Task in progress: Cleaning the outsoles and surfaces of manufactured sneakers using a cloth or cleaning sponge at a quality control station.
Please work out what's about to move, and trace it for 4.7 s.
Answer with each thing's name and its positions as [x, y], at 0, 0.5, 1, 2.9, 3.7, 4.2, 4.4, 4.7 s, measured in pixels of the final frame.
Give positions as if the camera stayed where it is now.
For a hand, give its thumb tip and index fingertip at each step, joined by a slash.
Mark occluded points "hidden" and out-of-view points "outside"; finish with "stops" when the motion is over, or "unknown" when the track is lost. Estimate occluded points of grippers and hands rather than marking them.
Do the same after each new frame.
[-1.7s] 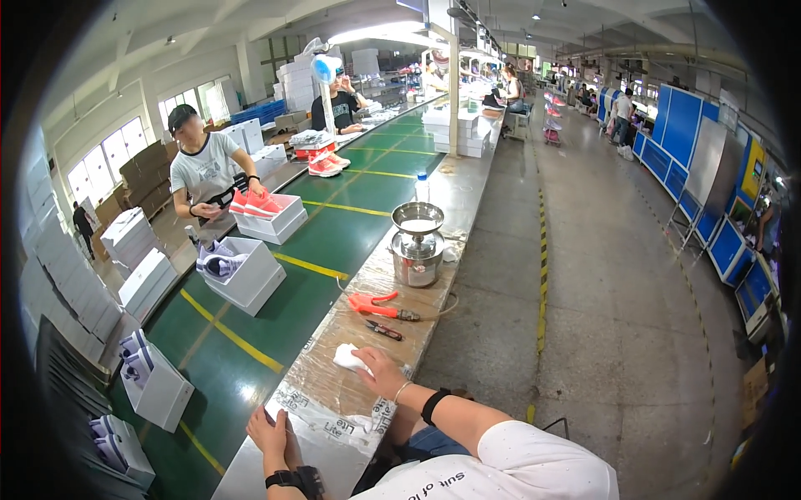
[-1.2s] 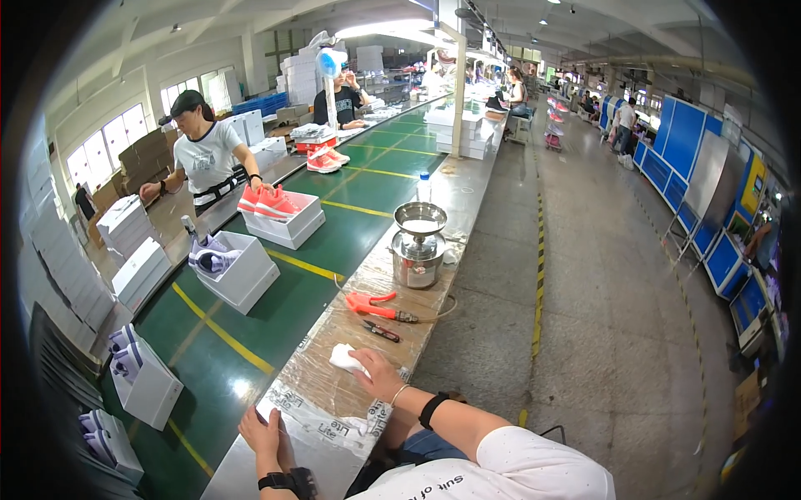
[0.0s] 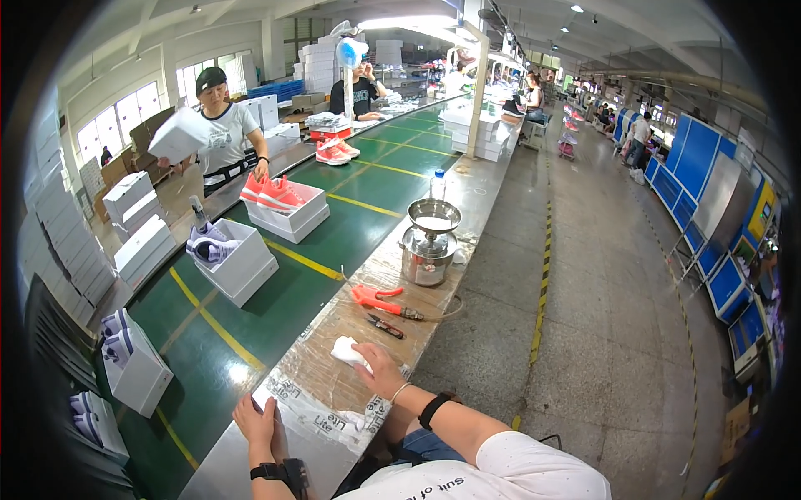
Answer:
white cleaning cloth: [348, 351] [349, 351] [349, 351] [356, 345] [358, 343] [358, 337] stops
left hand: [271, 403]/[249, 394] [272, 402]/[250, 394] [273, 402]/[250, 394] [280, 398]/[257, 391] [282, 395]/[259, 387] [283, 390]/[261, 383] stops
right hand: [359, 367]/[355, 347] [359, 366]/[356, 347] [359, 366]/[355, 346] [366, 361]/[363, 342] [367, 357]/[364, 338] [368, 353]/[365, 333] stops

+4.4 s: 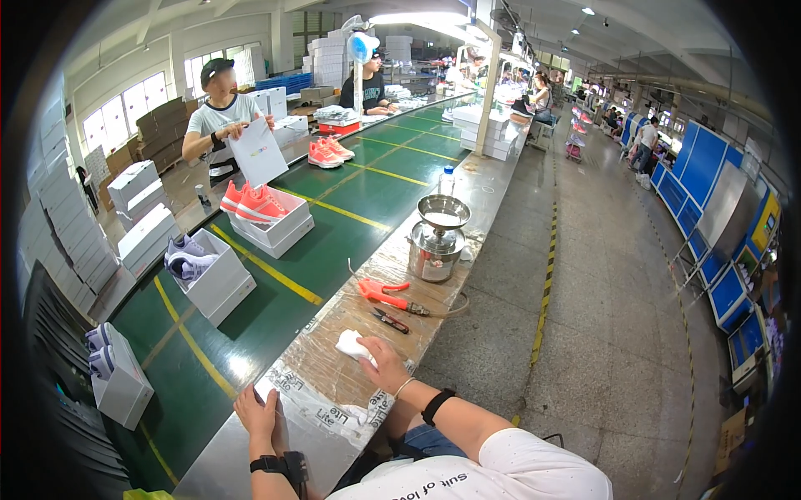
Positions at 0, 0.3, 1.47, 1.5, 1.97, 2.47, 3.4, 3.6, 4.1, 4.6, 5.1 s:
white cleaning cloth: [353, 344] [353, 341] [352, 333] [352, 332] [351, 329] [351, 327] [350, 322] stops
right hand: [363, 360]/[360, 340] [363, 357]/[360, 337] [362, 349]/[359, 329] [362, 348]/[359, 329] [361, 347]/[359, 326] [360, 346]/[357, 322] [360, 342]/[357, 318] [360, 340]/[357, 316] stops

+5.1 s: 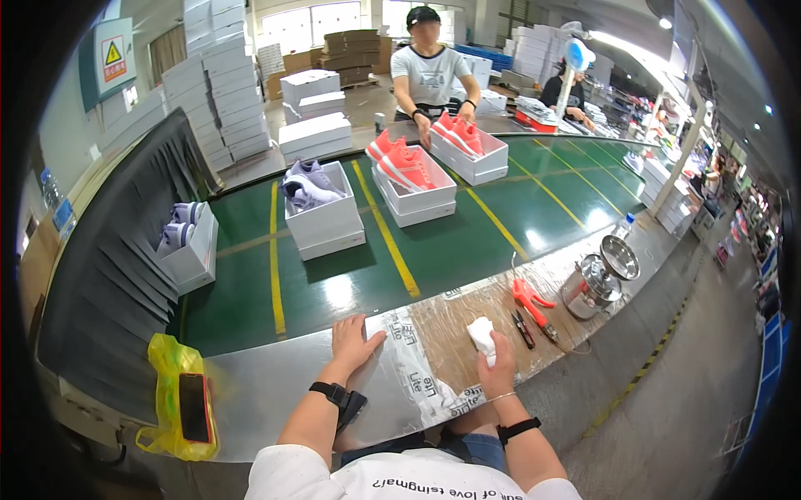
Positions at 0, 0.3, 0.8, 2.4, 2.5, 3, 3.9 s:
white cleaning cloth: [482, 336] [483, 340] [490, 353] [506, 364] [504, 364] [499, 357] [515, 363]
pair of purple sneakers: [310, 185] [310, 185] [303, 194] [303, 207] [302, 208] [300, 212] [421, 334]
left hand: [383, 335]/[363, 316] [350, 305]/[339, 288] [292, 218]/[291, 199] [279, 196]/[292, 185] [278, 194]/[285, 191] [282, 206]/[283, 205] [391, 342]/[409, 348]
right hand: [482, 356]/[493, 333] [483, 359]/[493, 337] [490, 373]/[501, 350] [503, 383]/[518, 361] [501, 384]/[517, 362] [499, 379]/[512, 356] [511, 377]/[525, 361]

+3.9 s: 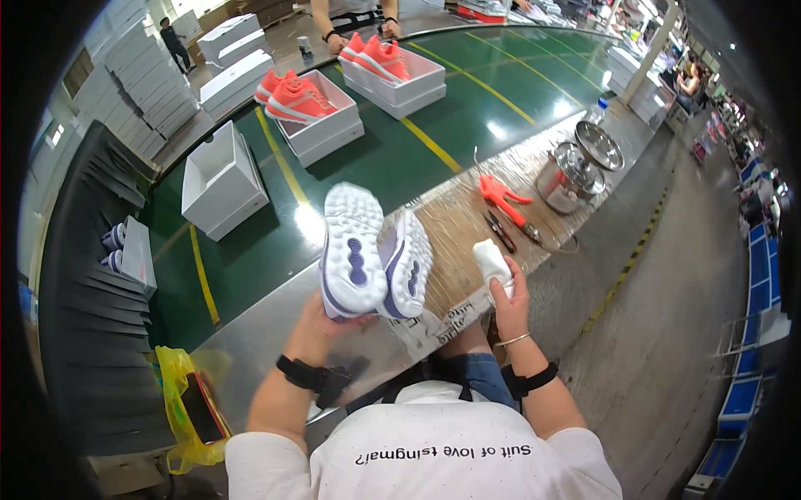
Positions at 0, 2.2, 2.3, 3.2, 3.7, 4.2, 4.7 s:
white cleaning cloth: [492, 264] [373, 256] [377, 247] [341, 317] [479, 242] [362, 327] [338, 316]
pair of purple sneakers: [373, 255] hidden hidden [396, 280] [363, 289] hidden hidden
right hand: [492, 281]/[503, 259] [400, 266]/[371, 247] [399, 256]/[373, 240] [388, 334]/[339, 328] [494, 269]/[492, 232] [407, 335]/[371, 319] [381, 326]/[349, 306]

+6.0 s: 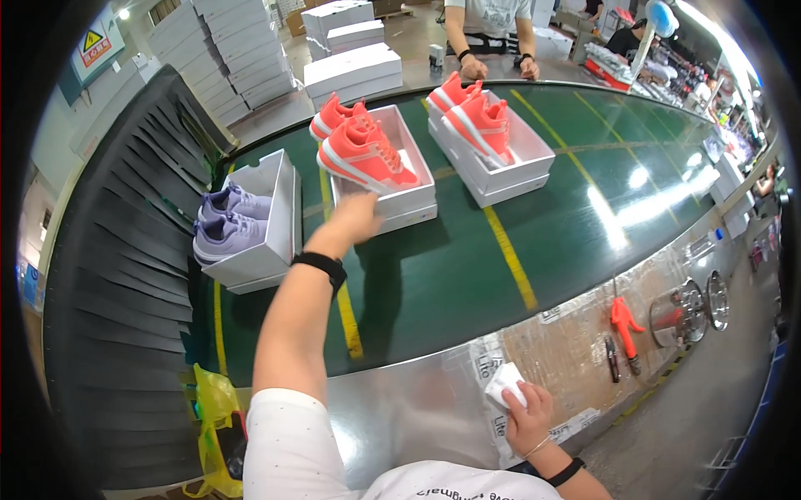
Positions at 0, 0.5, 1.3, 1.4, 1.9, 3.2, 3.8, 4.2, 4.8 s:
white cleaning cloth: [504, 384] [512, 381] [498, 373] [505, 376] [616, 408] [559, 427] [588, 383] [541, 343] [464, 451]
pair of coral sneakers: [360, 146] [378, 204] [356, 134] [389, 137] [523, 377] [511, 383] [517, 398] [512, 409] [527, 385]
white open shoebox: [384, 179] [394, 262] stops
left hand: [370, 216]/[366, 195] [355, 222]/[363, 192] [311, 202]/[290, 143] [351, 224]/[310, 176] [483, 365]/[515, 370] [477, 375]/[501, 376] [470, 385]/[503, 392] [467, 395]/[492, 396] [470, 391]/[489, 391]
right hand: [514, 413]/[504, 394] [520, 409]/[511, 391] [502, 398]/[498, 378] [510, 396]/[511, 375] [607, 420]/[621, 401] [565, 442]/[568, 429] [587, 402]/[590, 382] [553, 360]/[546, 340] [494, 457]/[472, 452]

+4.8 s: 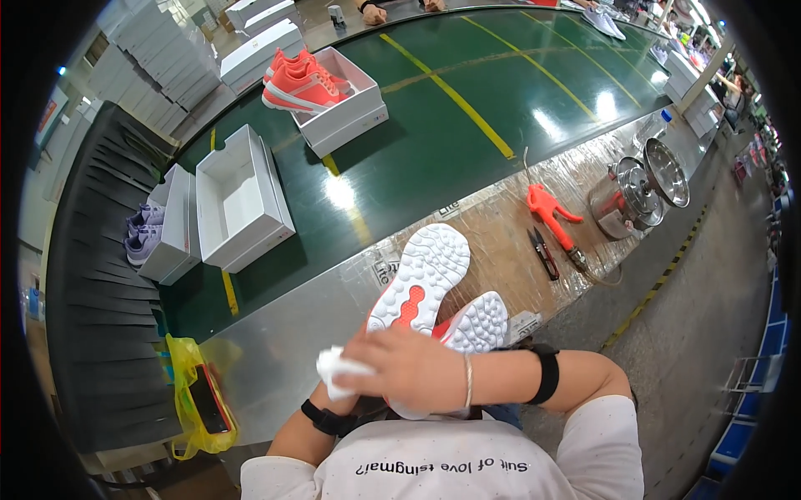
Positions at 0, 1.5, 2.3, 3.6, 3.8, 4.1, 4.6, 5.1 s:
white cleaning cloth: [338, 371] [477, 294] [480, 288] [642, 184] [666, 166] [648, 164] [648, 173] [547, 236]
pair of coral sneakers: [438, 300] [210, 201] [181, 177] stops
single coral sneaker: [302, 89] [302, 89] [302, 89] [302, 89] [302, 89] [302, 89] [293, 159] [427, 267]
white open shoebox: [339, 105] [339, 105] [339, 105] [332, 156] [337, 160] [321, 165] stops
left hand: [374, 315]/[402, 313] [188, 233]/[184, 233] [248, 258]/[233, 223] [319, 206]/[310, 187] [319, 215]/[310, 198] [286, 189]/[281, 170] [264, 170]/[263, 162] [359, 232]/[378, 238]
right hand: [383, 380]/[342, 371] [482, 304]/[484, 277] [483, 299]/[487, 273] [644, 207]/[651, 184] [668, 180]/[667, 163] [655, 179]/[648, 160] [654, 182]/[647, 166] [561, 241]/[565, 214]

